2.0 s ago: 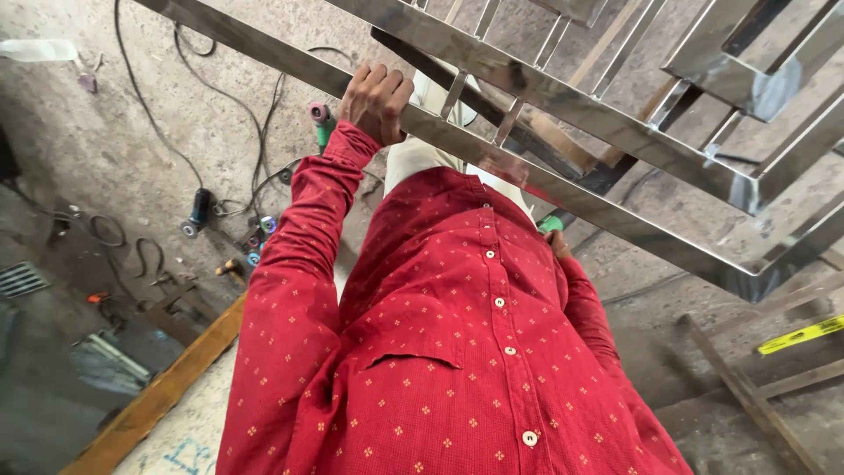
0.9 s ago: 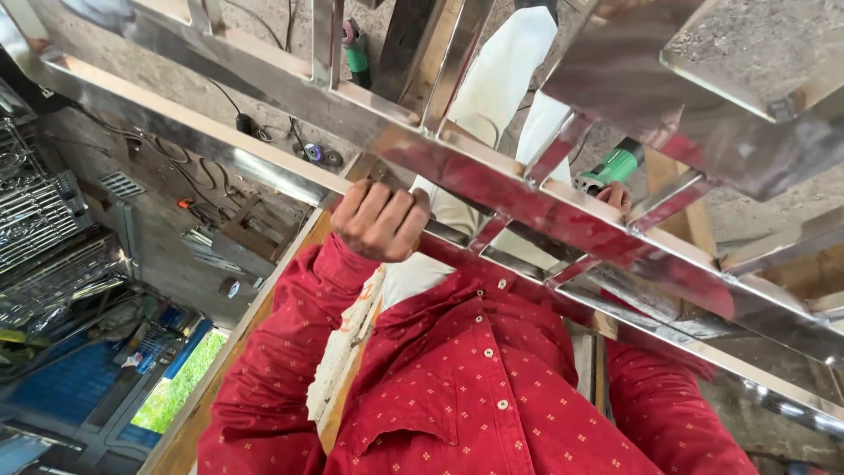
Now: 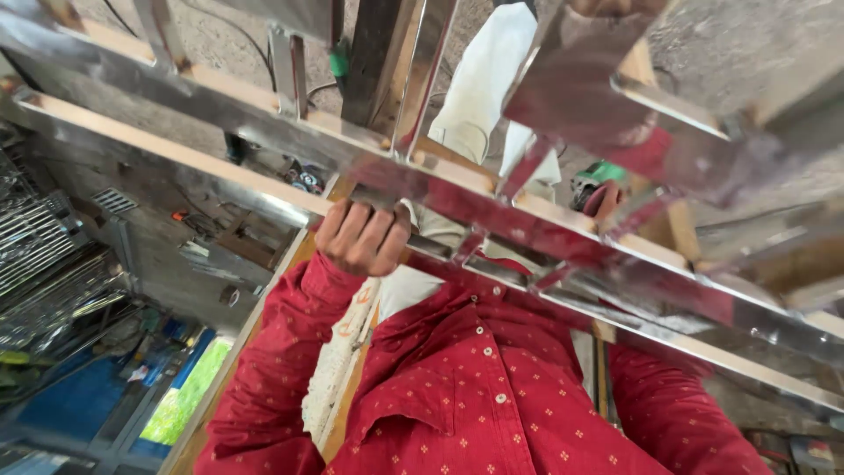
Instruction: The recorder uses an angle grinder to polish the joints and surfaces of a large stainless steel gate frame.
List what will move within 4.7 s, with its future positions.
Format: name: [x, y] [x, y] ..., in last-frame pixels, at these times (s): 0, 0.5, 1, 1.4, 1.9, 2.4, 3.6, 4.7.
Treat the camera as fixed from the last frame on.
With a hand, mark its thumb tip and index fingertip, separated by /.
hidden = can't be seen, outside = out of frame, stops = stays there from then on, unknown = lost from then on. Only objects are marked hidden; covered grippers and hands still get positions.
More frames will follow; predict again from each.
green angle grinder with red polishing disc: [599, 179] [559, 243] [601, 354] outside outside outside outside outside
left hand: [392, 207]/[390, 219] [362, 230]/[349, 220] [348, 214]/[341, 209] [429, 429]/[468, 403] outside outside outside outside
right hand: [520, 253]/[526, 249] [558, 250]/[561, 242] [583, 356]/[606, 341] outside outside outside/[367, 473] outside outside

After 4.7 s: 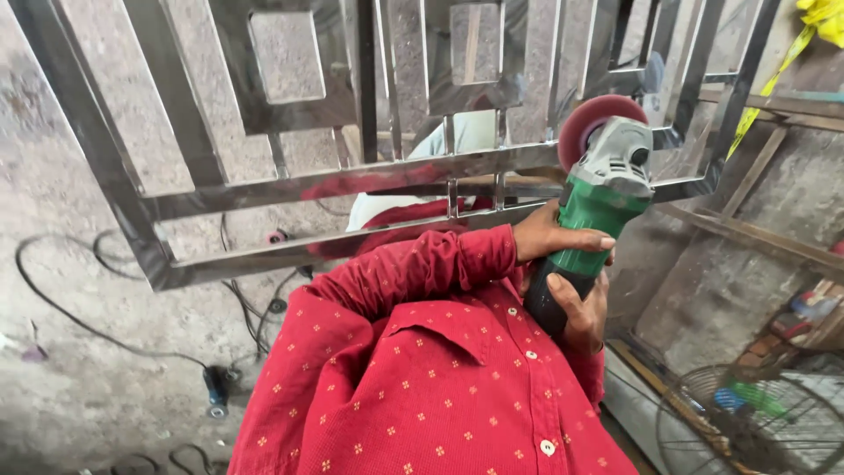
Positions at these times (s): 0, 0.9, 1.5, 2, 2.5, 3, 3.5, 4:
green angle grinder with red polishing disc: [596, 205] [660, 75] [655, 52] [658, 53] [657, 62] [651, 54] [660, 79] [648, 60]
left hand: [606, 242]/[612, 237] [677, 82]/[681, 101] [671, 61]/[679, 81] [676, 68]/[684, 83] [675, 75]/[685, 79] [672, 69]/[687, 70] [684, 86]/[694, 88] [666, 74]/[685, 75]
right hand: [560, 277]/[560, 254] [664, 136]/[639, 136] [657, 114]/[639, 119] [663, 116]/[644, 121] [662, 130]/[641, 133] [658, 122]/[638, 127] [665, 142]/[647, 143] [654, 126]/[637, 128]

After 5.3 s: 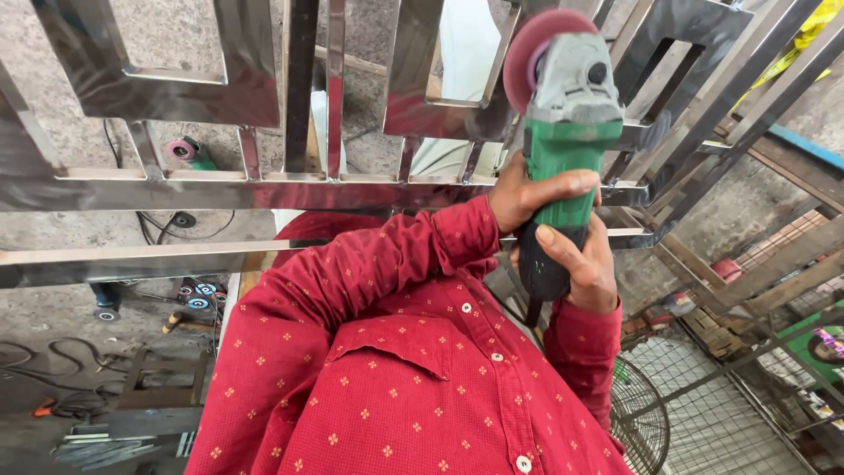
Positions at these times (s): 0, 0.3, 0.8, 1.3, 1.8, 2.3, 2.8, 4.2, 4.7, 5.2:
green angle grinder with red polishing disc: [567, 145] [550, 127] [564, 118] [564, 115] [568, 104] [566, 119] [557, 105] [584, 83] [572, 96] [553, 113]
left hand: [579, 179]/[589, 174] [571, 156]/[580, 150] [582, 152]/[590, 126] [584, 152]/[590, 135] [593, 144]/[595, 127] [591, 150]/[576, 102] [584, 146]/[584, 109] [603, 130]/[619, 110] [588, 131]/[604, 111] [570, 147]/[585, 129]
right hand: [546, 233]/[533, 214] [540, 208]/[526, 192] [547, 203]/[534, 181] [548, 199]/[532, 177] [555, 194]/[533, 169] [560, 203]/[537, 172] [554, 196]/[544, 177] [559, 180]/[558, 165] [554, 187]/[559, 159] [543, 200]/[548, 163]

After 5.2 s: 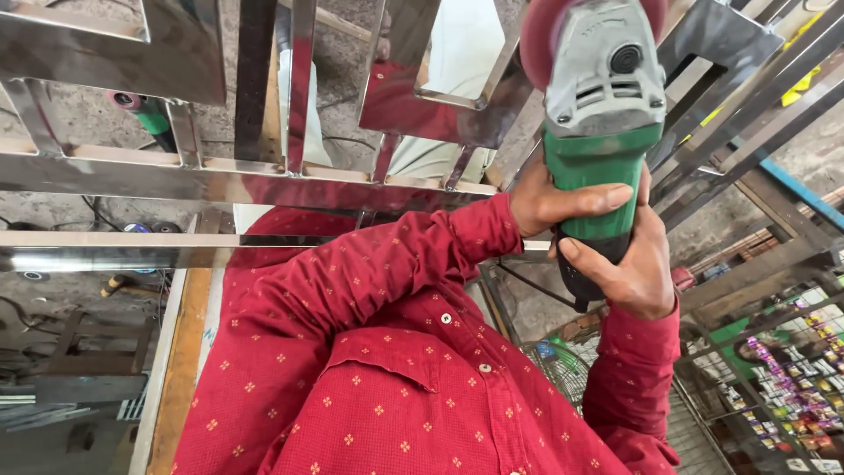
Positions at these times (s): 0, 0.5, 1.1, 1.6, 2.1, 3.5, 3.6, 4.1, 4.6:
green angle grinder with red polishing disc: [601, 145] [604, 156] [622, 158] [624, 146] [624, 127] [646, 106] [623, 128] [644, 112] [646, 110]
left hand: [621, 197]/[637, 173] [621, 211]/[642, 168] [628, 208]/[644, 155] [630, 203]/[647, 157] [635, 178]/[658, 134] [653, 163]/[668, 147] [640, 173]/[657, 151] [651, 167]/[668, 148] [652, 162]/[673, 130]
right hand: [570, 240]/[577, 194] [570, 239]/[595, 178] [579, 240]/[605, 182] [575, 245]/[596, 191] [581, 232]/[649, 133] [591, 213]/[609, 155] [584, 218]/[614, 151] [590, 216]/[606, 166] [592, 214]/[619, 148]

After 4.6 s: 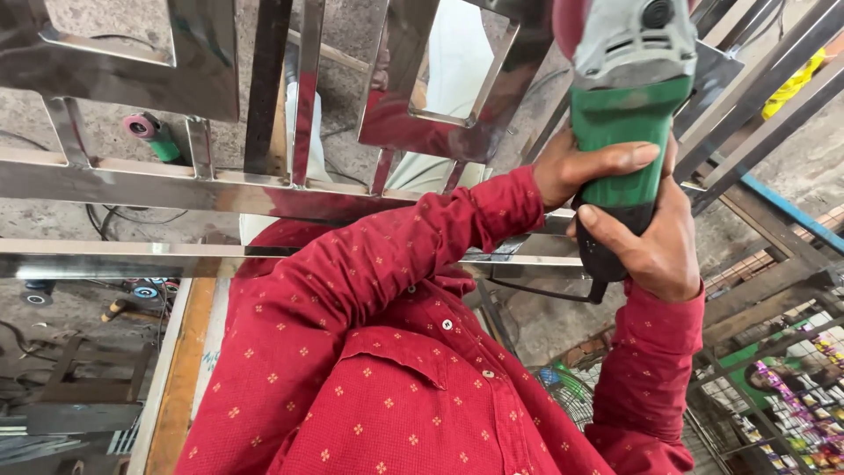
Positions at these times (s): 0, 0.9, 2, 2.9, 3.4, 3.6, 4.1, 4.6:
green angle grinder with red polishing disc: [626, 108] [493, 190] [482, 182] [471, 181] [472, 188] [460, 176] [453, 175] [451, 184]
left hand: [635, 156]/[656, 126] [521, 234]/[533, 221] [511, 223]/[520, 212] [500, 231]/[511, 216] [498, 235]/[508, 214] [490, 225]/[502, 200] [481, 229]/[495, 203] [478, 234]/[493, 203]
right hand: [582, 211]/[606, 148] [481, 284]/[487, 246] [471, 277]/[473, 236] [462, 275]/[467, 236] [464, 277]/[467, 236] [457, 270]/[464, 221] [451, 273]/[464, 211] [449, 274]/[469, 204]

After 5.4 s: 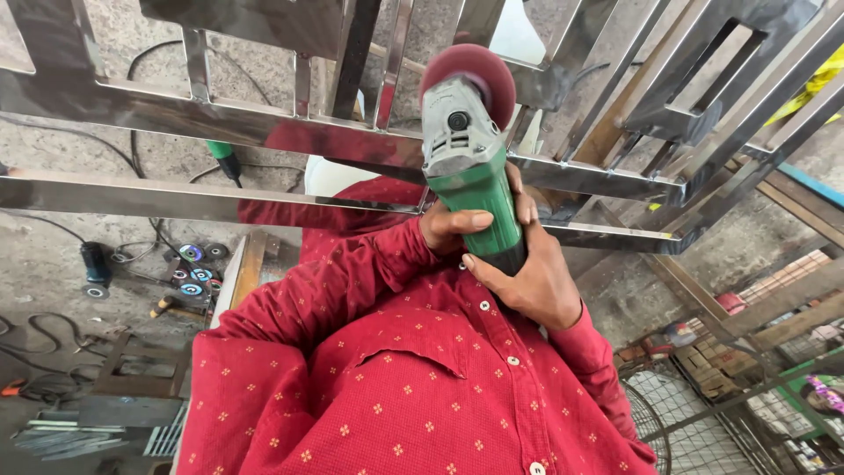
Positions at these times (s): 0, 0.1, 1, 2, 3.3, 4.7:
green angle grinder with red polishing disc: [470, 172] [476, 178] [497, 176] [495, 189] [509, 189] [520, 180]
left hand: [486, 220]/[518, 183] [487, 226]/[524, 189] [519, 218]/[533, 191] [521, 225]/[528, 207] [536, 221]/[538, 192] [547, 216]/[550, 189]
right hand: [471, 264]/[503, 209] [472, 266]/[506, 218] [490, 257]/[512, 202] [491, 274]/[498, 232] [501, 272]/[505, 233] [514, 263]/[512, 240]

